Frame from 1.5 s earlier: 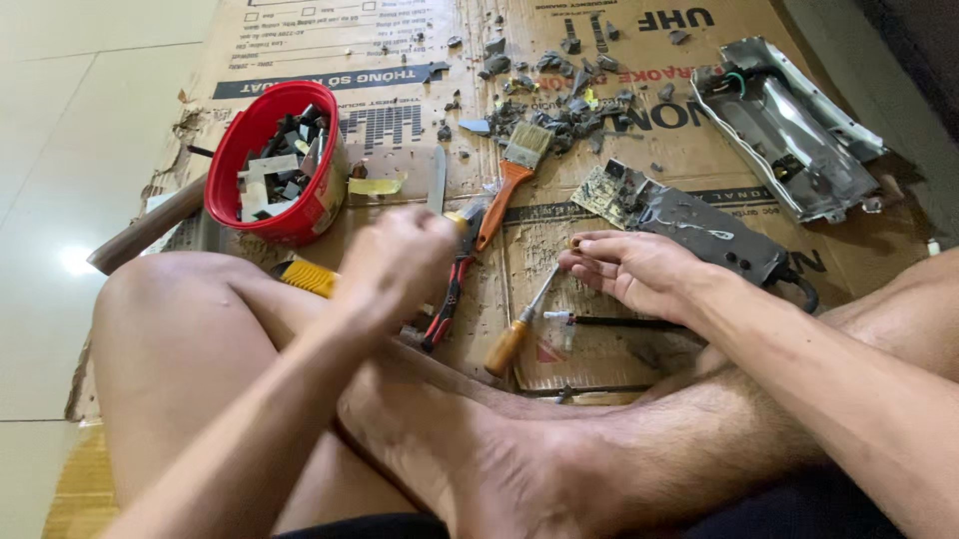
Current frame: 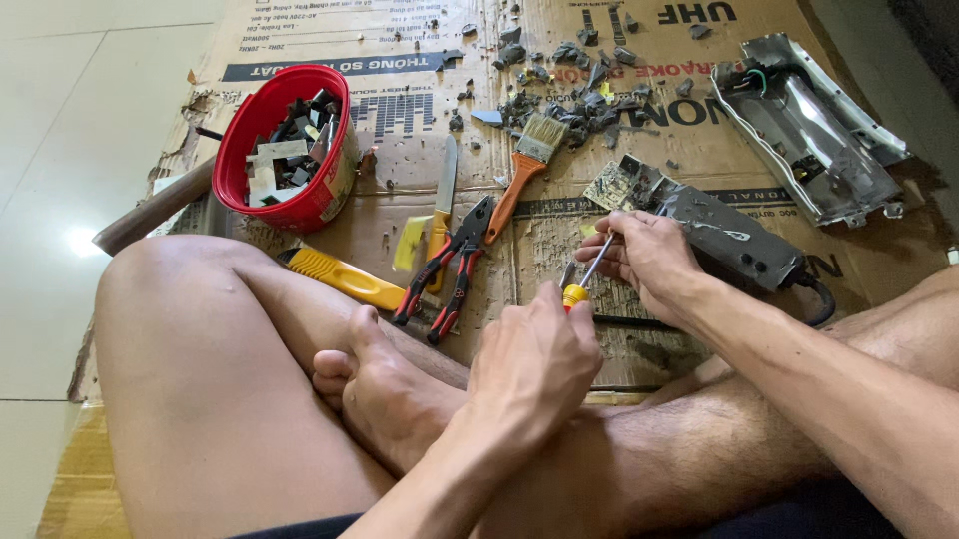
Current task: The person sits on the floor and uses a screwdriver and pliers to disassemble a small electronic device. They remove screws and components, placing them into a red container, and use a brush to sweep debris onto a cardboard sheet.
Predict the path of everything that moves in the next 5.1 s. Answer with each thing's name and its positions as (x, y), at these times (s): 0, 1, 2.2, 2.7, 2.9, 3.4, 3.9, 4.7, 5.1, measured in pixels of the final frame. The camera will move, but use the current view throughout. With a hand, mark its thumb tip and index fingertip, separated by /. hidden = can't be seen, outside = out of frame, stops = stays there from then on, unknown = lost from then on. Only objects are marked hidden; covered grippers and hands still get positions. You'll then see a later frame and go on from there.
yellow-handled screwdriver: (578, 290) (493, 204) (576, 152) stops
wooden-handled flat screwdriver: (566, 277) (566, 277) (537, 265) (542, 269) (544, 270) (549, 273) (556, 289) (510, 215) (508, 215)
grey potted circuit board with cable: (701, 225) (701, 225) (701, 225) (701, 225) (701, 225) (701, 225) (701, 225) (650, 260) (656, 259)
small copper ring coil: (611, 234) (597, 236) (564, 252) (588, 250) hidden hidden hidden (781, 139) (781, 139)
left hand: (574, 300)/(560, 319) (484, 253)/(472, 223) (536, 274)/(531, 282) (559, 223)/(558, 249) (574, 229)/(565, 240) (551, 273)/(551, 282) (558, 284)/(552, 299) (537, 281)/(516, 246) (515, 273)/(497, 235)
right hand: (609, 212)/(602, 222) (590, 249)/(593, 218) (577, 255)/(574, 239) (572, 253)/(571, 252) (588, 264)/(579, 266) (602, 250)/(607, 238) (872, 133)/(854, 137) (633, 300)/(619, 223) (619, 294)/(602, 228)

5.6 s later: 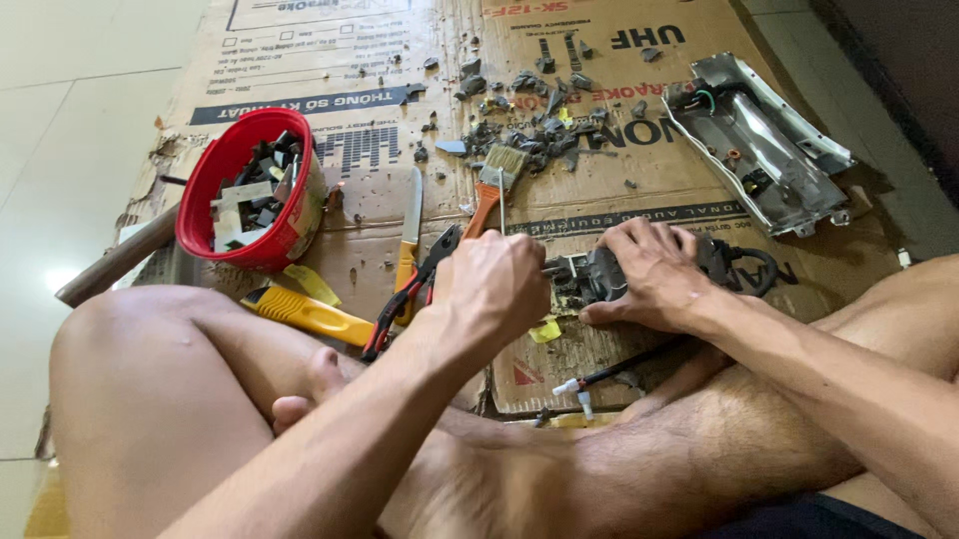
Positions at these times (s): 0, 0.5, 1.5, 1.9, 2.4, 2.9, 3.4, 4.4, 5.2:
wooden-handled flat screwdriver: (545, 271) (543, 264) (539, 251) (539, 248) (546, 285) (540, 293) (529, 305) hidden hidden
grey potted circuit board with cable: (629, 273) (623, 272) (620, 283) (621, 292) (624, 280) (640, 264) (633, 263) (638, 271) (631, 273)
left hand: (529, 275)/(531, 281) (534, 250)/(533, 267) (533, 242)/(534, 247) (534, 243)/(524, 256) (555, 289)/(553, 297) (542, 294)/(542, 299) (534, 309)/(531, 294) (544, 282)/(548, 284) (535, 284)/(532, 283)
right hand: (586, 318)/(600, 254) (589, 318)/(599, 256) (587, 330)/(603, 262) (593, 337)/(604, 258) (595, 319)/(598, 256) (602, 291)/(559, 246) (578, 308)/(561, 248) (601, 319)/(603, 251) (593, 319)/(604, 249)

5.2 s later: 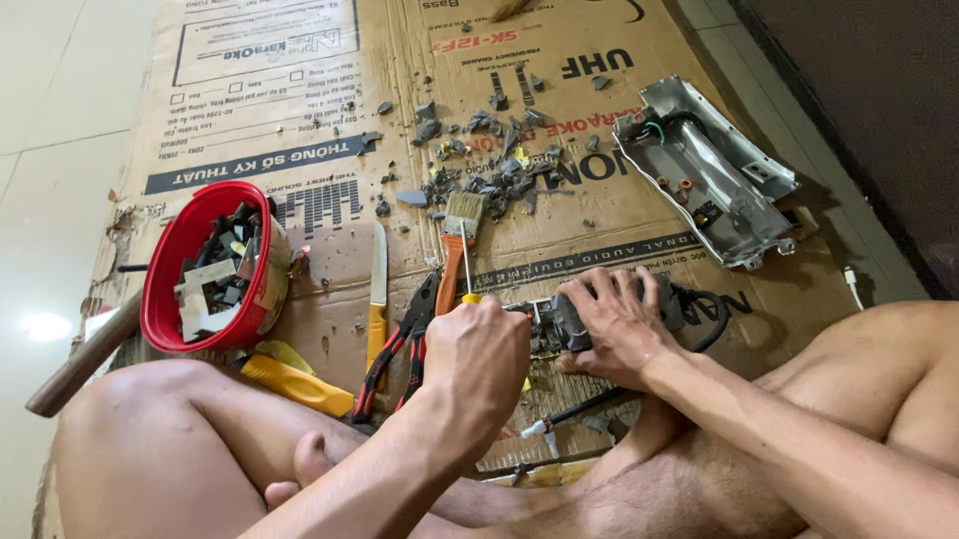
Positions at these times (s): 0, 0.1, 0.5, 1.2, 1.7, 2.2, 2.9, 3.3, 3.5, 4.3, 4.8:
wooden-handled flat screwdriver: hidden hidden hidden hidden hidden hidden hidden (515, 303) (510, 305) (489, 316) (490, 320)
left hand: (498, 348)/(496, 344) (505, 343)/(501, 346) (507, 339)/(502, 341) (530, 308)/(515, 316) (511, 323)/(511, 331) (492, 298)/(494, 307) (539, 319)/(533, 322) (491, 305)/(482, 314) (491, 307)/(492, 312) (493, 328)/(500, 332) (481, 319)/(486, 324)

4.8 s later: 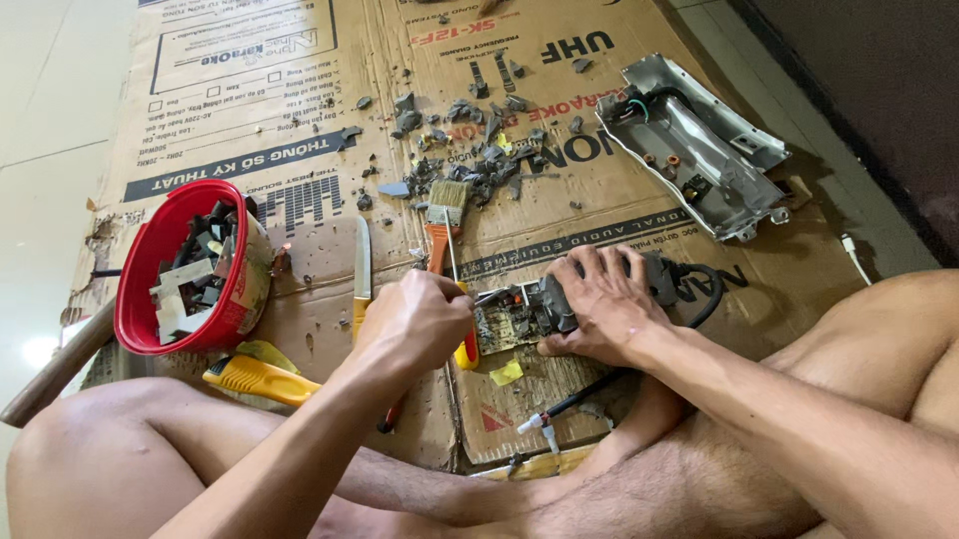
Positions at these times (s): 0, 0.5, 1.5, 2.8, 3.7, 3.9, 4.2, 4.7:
wooden-handled flat screwdriver: (474, 302) (491, 297) (476, 349) (477, 355) (467, 319) (470, 316) (476, 314) (477, 309)
left hand: (463, 301)/(470, 308) (484, 304)/(492, 311) (474, 360)/(483, 359) (476, 359)/(482, 362) (463, 324)/(478, 321) (460, 322)/(472, 317) (470, 320)/(481, 316) (471, 319)/(484, 321)
right hand: (550, 345)/(553, 276) (551, 347)/(556, 277) (510, 312)/(513, 293) (514, 309)/(513, 294) (516, 322)/(513, 285) stops

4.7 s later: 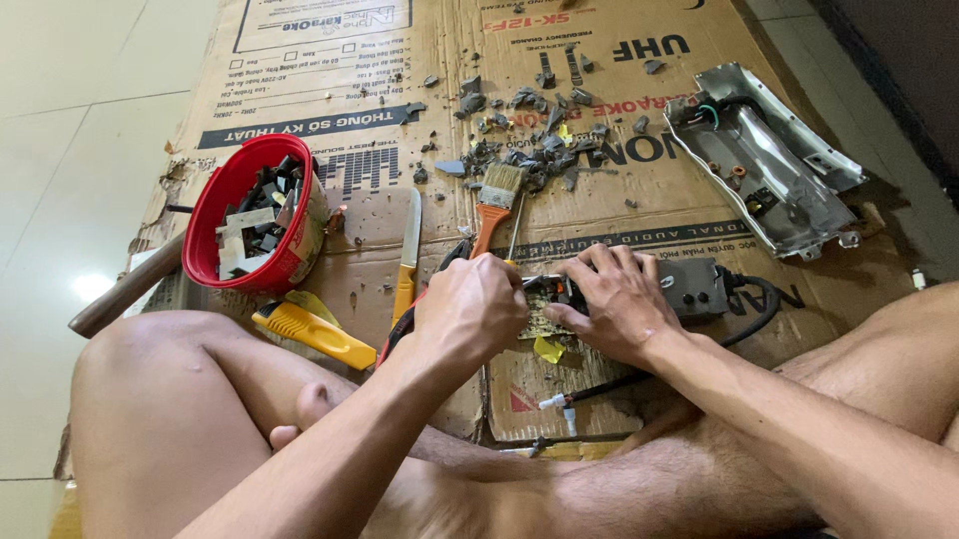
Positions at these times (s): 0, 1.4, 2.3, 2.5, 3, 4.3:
wooden-handled flat screwdriver: (523, 286) (509, 326) (545, 279) (538, 277) (520, 273) (513, 312)
left hand: (517, 294)/(527, 299) (504, 333)/(512, 324) (524, 266)/(516, 281) (561, 249)/(548, 264) (516, 273)/(501, 271) (504, 324)/(504, 335)
right hand: (548, 311)/(559, 274) (545, 289)/(555, 283) (555, 319)/(565, 274) (551, 322)/(578, 281) (560, 322)/(565, 274) (556, 290)/(563, 278)

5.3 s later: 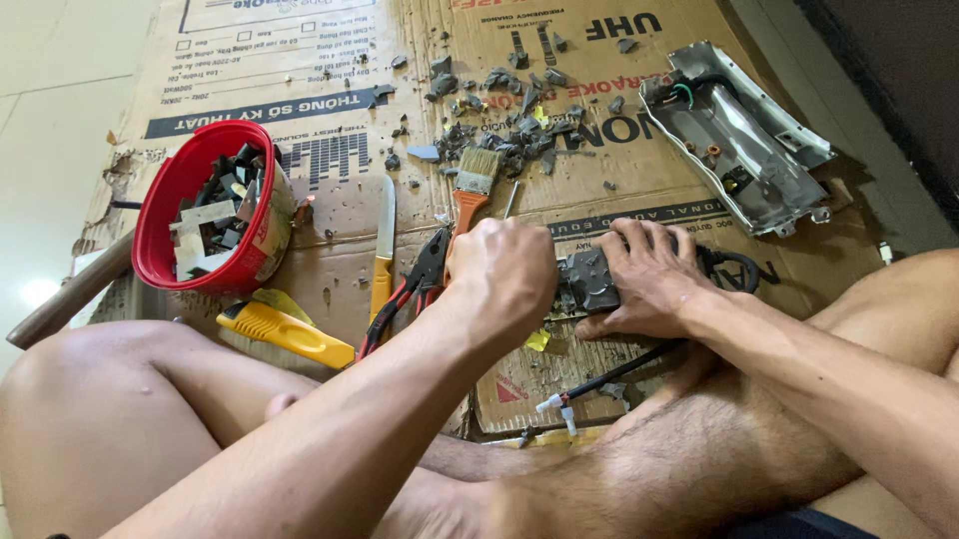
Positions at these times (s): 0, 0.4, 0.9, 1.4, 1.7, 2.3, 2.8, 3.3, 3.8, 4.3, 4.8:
wooden-handled flat screwdriver: (500, 283) (501, 276) (440, 273) (376, 270) (372, 275) (321, 285) stops
red and black pliers: (412, 284) (412, 284) (412, 284) (412, 284) (412, 284) (402, 293) (405, 305) (498, 333) (516, 305) (527, 372) (487, 372)
left hand: (524, 268)/(521, 280) (495, 277)/(485, 302) (505, 305)/(498, 318) (398, 303)/(397, 296) (412, 324)/(406, 290) (450, 324)/(405, 283) (412, 320)/(387, 305) (522, 336)/(493, 361) (516, 315)/(485, 329) (545, 320)/(548, 309) (502, 317)/(524, 307)
right hand: (579, 338)/(599, 248) (603, 326)/(599, 246) (581, 335)/(602, 247) (514, 285)/(534, 263) (526, 278)/(538, 263) (532, 283)/(538, 263) (581, 337)/(568, 255) (582, 315)/(588, 247) (573, 305)/(590, 241) (554, 320)/(597, 248) (553, 313)/(587, 256)

